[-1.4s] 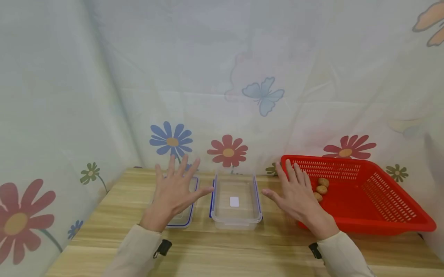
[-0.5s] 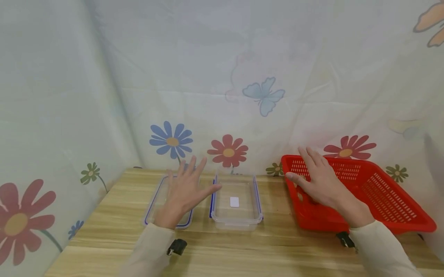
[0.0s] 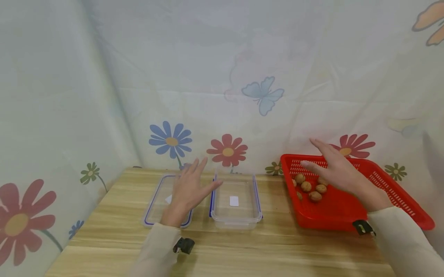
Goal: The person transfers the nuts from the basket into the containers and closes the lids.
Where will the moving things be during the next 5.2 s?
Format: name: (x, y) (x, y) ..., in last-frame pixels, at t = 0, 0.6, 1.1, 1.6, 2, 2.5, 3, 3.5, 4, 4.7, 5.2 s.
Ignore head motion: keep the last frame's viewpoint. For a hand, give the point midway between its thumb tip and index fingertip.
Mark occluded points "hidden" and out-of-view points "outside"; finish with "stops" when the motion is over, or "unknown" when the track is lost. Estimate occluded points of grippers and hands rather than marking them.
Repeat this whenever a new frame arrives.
left hand: (210, 168) (211, 172) (213, 175) (213, 178) stops
right hand: (299, 152) (308, 147) (312, 149) (314, 152) (313, 155) (314, 162) (314, 166) (315, 174) (314, 178) (317, 180) (315, 174)

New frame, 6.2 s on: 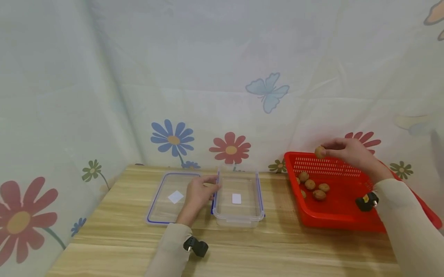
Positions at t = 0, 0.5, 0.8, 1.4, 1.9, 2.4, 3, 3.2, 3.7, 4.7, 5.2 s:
brown walnut: (320, 152) (309, 148) (304, 152) (279, 164) (264, 174) (248, 185) (231, 201) (228, 205) (223, 208) (223, 211) (223, 213)
right hand: (313, 150) (305, 146) (300, 151) (276, 162) (260, 171) (245, 182) (227, 197) (223, 201) (219, 205) stops

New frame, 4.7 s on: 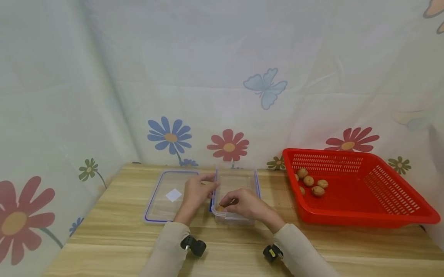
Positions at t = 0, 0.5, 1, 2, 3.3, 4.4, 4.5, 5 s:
right hand: (218, 206) (218, 205) (221, 198) (245, 175) (299, 149) (306, 153) (306, 154) (306, 164)

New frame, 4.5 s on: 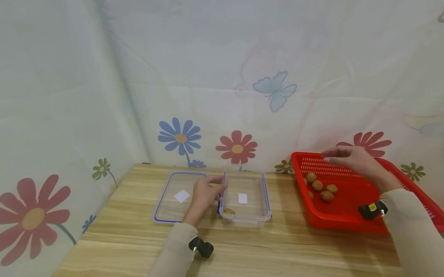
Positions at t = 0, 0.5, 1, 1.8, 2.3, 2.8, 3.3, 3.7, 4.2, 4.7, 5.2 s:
brown walnut: (327, 195) (327, 195) (327, 195) (325, 196) (325, 195) (321, 186) (316, 173) (314, 164) (305, 160) (288, 167) (269, 177)
right hand: (315, 157) (315, 168) (317, 180) (316, 191) (315, 191) (313, 183) (310, 171) (308, 163) (300, 160) (284, 166) (266, 175)

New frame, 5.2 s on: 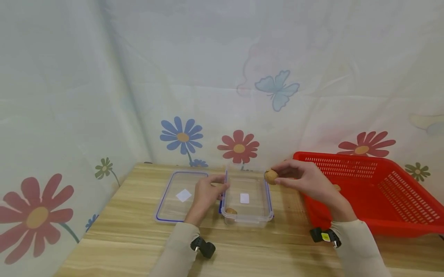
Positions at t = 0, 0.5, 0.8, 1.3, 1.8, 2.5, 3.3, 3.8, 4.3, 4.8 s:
brown walnut: (271, 177) (258, 186) (252, 192) (246, 203) (242, 210) (241, 212) stops
right hand: (268, 175) (255, 184) (249, 190) (241, 201) (238, 207) (239, 210) (239, 211) (240, 209) (241, 202) (255, 189)

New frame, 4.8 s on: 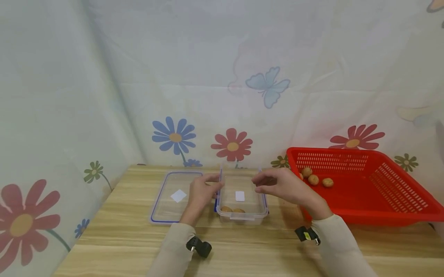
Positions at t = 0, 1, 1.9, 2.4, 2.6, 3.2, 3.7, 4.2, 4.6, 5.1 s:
right hand: (250, 186) (291, 152) (305, 142) (308, 148) (309, 152) (316, 164) (318, 172) (316, 179) stops

